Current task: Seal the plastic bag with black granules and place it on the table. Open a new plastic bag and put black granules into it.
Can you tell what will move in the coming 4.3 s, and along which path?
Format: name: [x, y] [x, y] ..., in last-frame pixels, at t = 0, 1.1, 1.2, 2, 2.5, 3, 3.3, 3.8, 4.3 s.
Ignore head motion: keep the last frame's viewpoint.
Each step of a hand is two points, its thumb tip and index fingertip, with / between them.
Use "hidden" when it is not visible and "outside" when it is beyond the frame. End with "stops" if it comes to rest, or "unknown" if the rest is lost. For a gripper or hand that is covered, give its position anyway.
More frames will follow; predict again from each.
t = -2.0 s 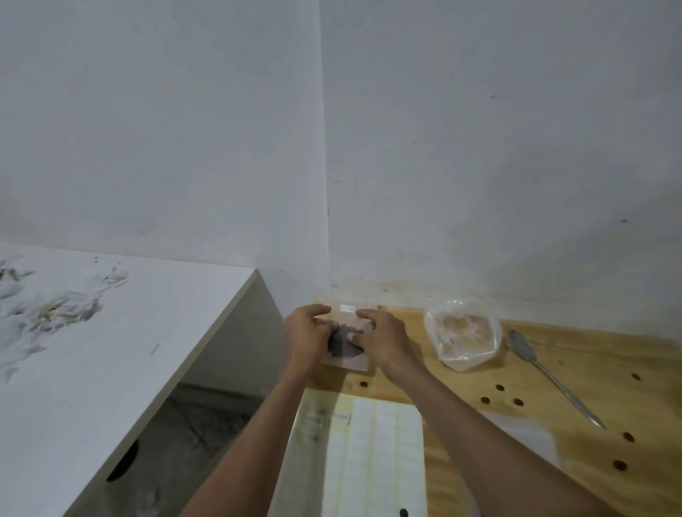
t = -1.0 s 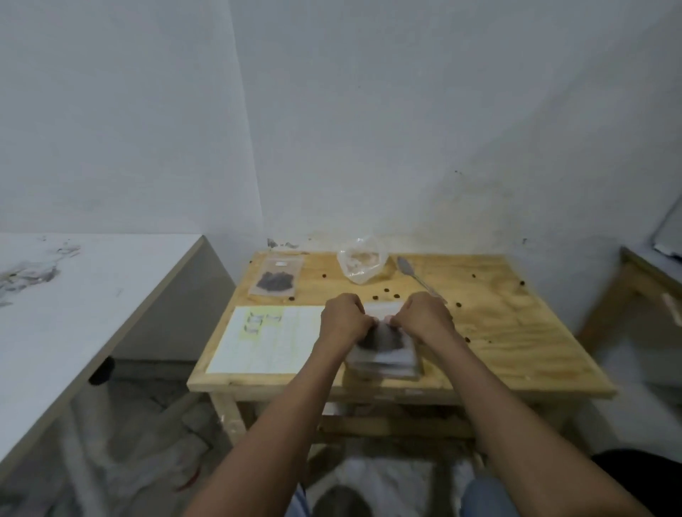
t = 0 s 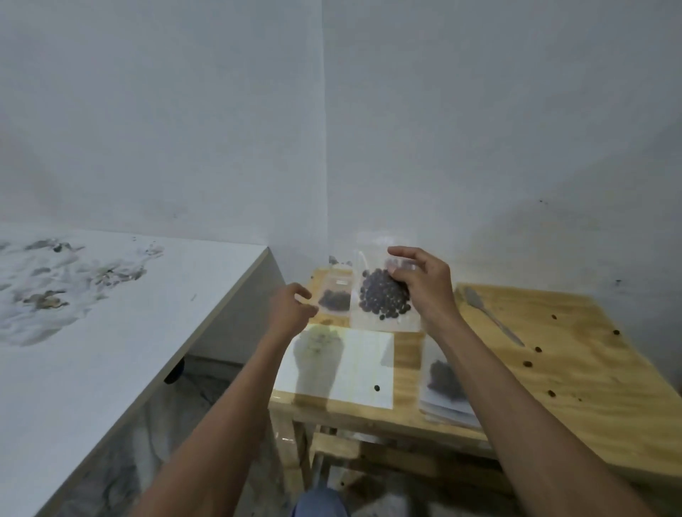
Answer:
clear zip bag of black granules: [385, 290] [376, 291] [383, 288] [410, 291] [391, 299] [340, 282] [341, 292] [337, 295] [337, 295]
small white sticker label: hidden [355, 265] [374, 268] [404, 272] [384, 281] [340, 269] hidden hidden hidden
left hand: [314, 309]/[308, 301] [355, 267]/[335, 257] [366, 265]/[346, 255] [394, 274]/[399, 260] [377, 284]/[378, 269] [324, 279]/[325, 270] [323, 292]/[330, 288] [382, 300]/[385, 299] [453, 367]/[436, 355]
right hand: [393, 269]/[389, 251] [385, 271]/[383, 260] [388, 265]/[386, 256] [404, 265]/[406, 256] [386, 280]/[388, 261] [344, 282]/[353, 268] [339, 294]/[348, 286] [404, 283]/[406, 284] [464, 372]/[489, 368]

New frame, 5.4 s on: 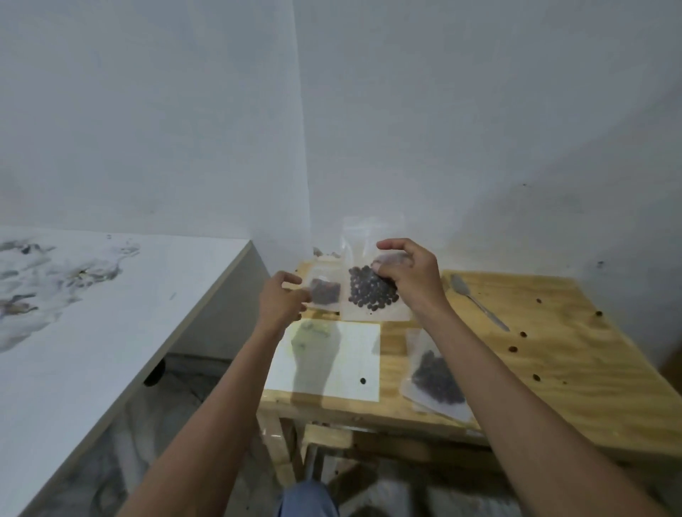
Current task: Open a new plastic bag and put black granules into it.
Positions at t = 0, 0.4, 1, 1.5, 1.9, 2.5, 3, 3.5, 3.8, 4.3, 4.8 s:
clear zip bag of black granules: [374, 279] [365, 283] [370, 292] [376, 288] [385, 280] [389, 282] [386, 282] [373, 290] [373, 290] [347, 286] [322, 286]
small white sticker label: hidden hidden [314, 303] [350, 258] [374, 260] [386, 263] [380, 263] [366, 270] [367, 268] [345, 264] hidden
left hand: [306, 294]/[300, 285] [301, 325]/[308, 304] [311, 306]/[310, 299] [351, 261]/[349, 260] [370, 259]/[360, 257] [377, 259]/[356, 238] [366, 263]/[373, 247] [354, 273]/[358, 255] [360, 272]/[358, 256] [328, 275]/[330, 250] [307, 278]/[310, 274]
right hand: [374, 264]/[378, 249] [364, 269]/[368, 255] [368, 277]/[371, 262] [378, 276]/[380, 259] [377, 259]/[388, 247] [392, 262]/[394, 250] [382, 256]/[387, 244] [377, 267]/[372, 251] [368, 267]/[373, 253] [360, 278]/[359, 257] [325, 282]/[335, 267]

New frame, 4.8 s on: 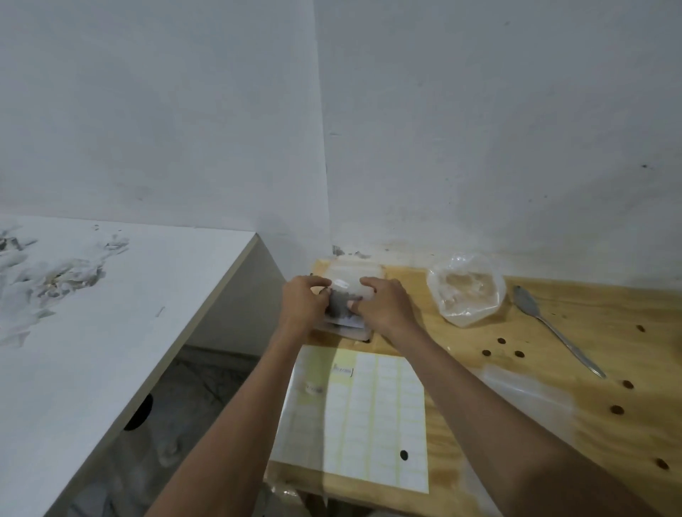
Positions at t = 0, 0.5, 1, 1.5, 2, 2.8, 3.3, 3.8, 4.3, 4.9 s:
clear zip bag of black granules: [522, 426] [522, 426] [516, 447] [497, 383] [389, 340] [380, 340] [416, 349] [417, 354] [365, 323] [345, 294]
small white sticker label: [313, 389] [313, 389] [313, 389] [313, 389] [327, 367] [357, 321] [402, 323] [408, 327] [362, 302] hidden
left hand: [325, 290]/[329, 284] [375, 285]/[380, 280] [516, 433]/[498, 410] [479, 372]/[482, 362] [306, 380]/[286, 355] [353, 320]/[325, 299] [394, 318]/[358, 298] [401, 328]/[401, 297] [345, 312]/[342, 277] [327, 288]/[332, 285]
right hand: [348, 297]/[361, 275] [402, 292]/[405, 283] [530, 440]/[568, 434] [520, 380]/[526, 358] [411, 327]/[407, 303] [401, 325]/[397, 300] [408, 314]/[421, 292] [412, 321]/[417, 291] [384, 312]/[380, 285] [358, 284]/[359, 274]

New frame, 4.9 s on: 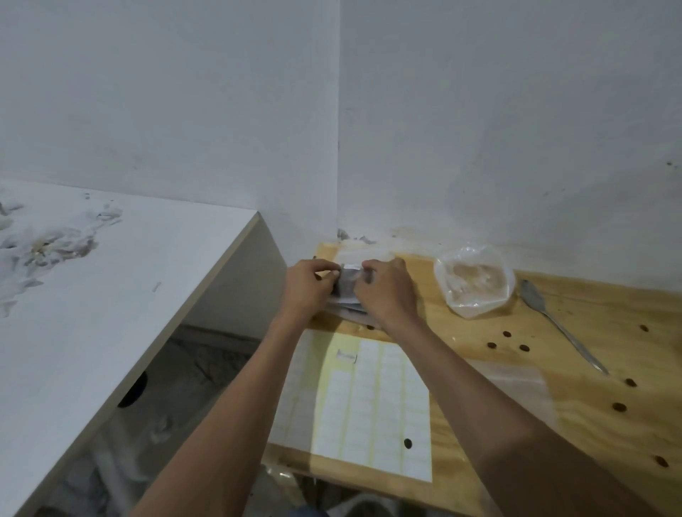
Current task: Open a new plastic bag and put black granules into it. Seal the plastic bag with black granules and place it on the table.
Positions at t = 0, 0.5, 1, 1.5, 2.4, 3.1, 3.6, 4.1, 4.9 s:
clear zip bag of black granules: [515, 410] [515, 410] [510, 427] [486, 367] [419, 325] [451, 332] [458, 337] [419, 328] [354, 278]
small white sticker label: [346, 356] [346, 356] [346, 356] hidden hidden [458, 327] [461, 328] [417, 319] hidden
left hand: [332, 272]/[338, 270] [385, 273]/[386, 269] [515, 425]/[486, 393] [457, 366]/[455, 346] [336, 349]/[326, 319] [439, 322]/[421, 292] [448, 320]/[455, 301] [402, 318]/[401, 291] [344, 266]/[345, 264]
right hand: [365, 270]/[366, 260] [417, 271]/[416, 262] [540, 426]/[548, 426] [513, 367]/[515, 349] [440, 312]/[433, 290] [473, 312]/[467, 282] [465, 315]/[475, 285] [428, 322]/[422, 300] [365, 265]/[364, 263]

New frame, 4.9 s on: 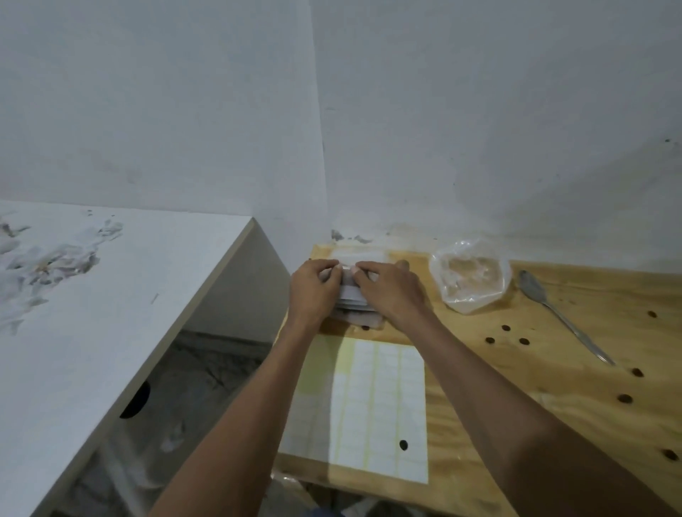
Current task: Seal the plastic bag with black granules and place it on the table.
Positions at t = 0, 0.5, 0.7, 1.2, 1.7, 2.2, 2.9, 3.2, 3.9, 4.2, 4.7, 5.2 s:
left hand: [337, 267]/[338, 265] [340, 282]/[317, 266] [360, 339]/[321, 310] [377, 376]/[343, 341] [382, 380]/[346, 337] [380, 376]/[345, 335] [382, 379]/[346, 334] [383, 378]/[348, 330] [402, 385]/[348, 327] [402, 386]/[348, 327] [405, 381]/[370, 329] [499, 406]/[446, 330]
right hand: [357, 265]/[357, 263] [396, 315]/[392, 313] [397, 418]/[399, 413] [397, 451]/[397, 434] [419, 417]/[420, 421] [373, 340]/[378, 354] [364, 320]/[374, 326] [412, 307]/[401, 311] [411, 289]/[414, 289] [420, 286]/[416, 300] [515, 311]/[524, 328] [491, 338]/[492, 330]

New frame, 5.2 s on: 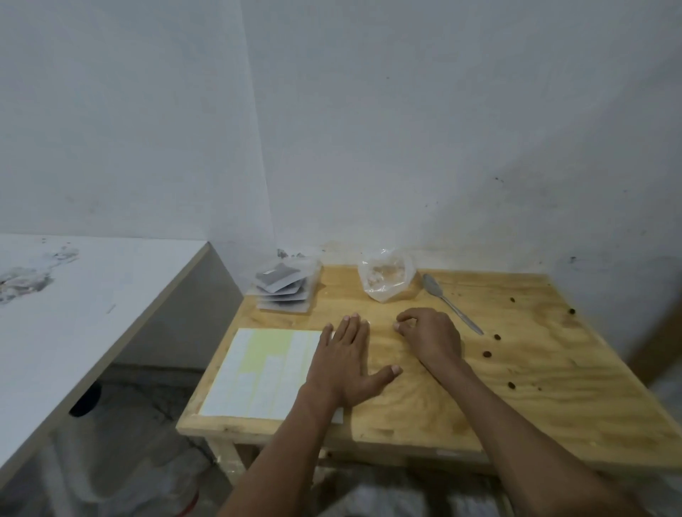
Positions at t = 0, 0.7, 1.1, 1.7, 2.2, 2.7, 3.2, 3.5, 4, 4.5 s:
left hand: [397, 364]/[364, 317] [397, 364]/[364, 316] [397, 363]/[363, 316] [397, 363]/[363, 316] [397, 363]/[364, 316] [396, 363]/[364, 316] [397, 365]/[366, 318] [399, 367]/[366, 321] [419, 371]/[397, 330] [501, 397]/[464, 338]
right hand: [396, 320]/[399, 315] [444, 290]/[442, 299] [409, 309]/[412, 306] [450, 299]/[446, 298] [418, 320]/[422, 323] [486, 304]/[485, 302] [485, 355]/[486, 354] [489, 356]/[489, 360] [542, 331]/[534, 336] [505, 382]/[513, 384]

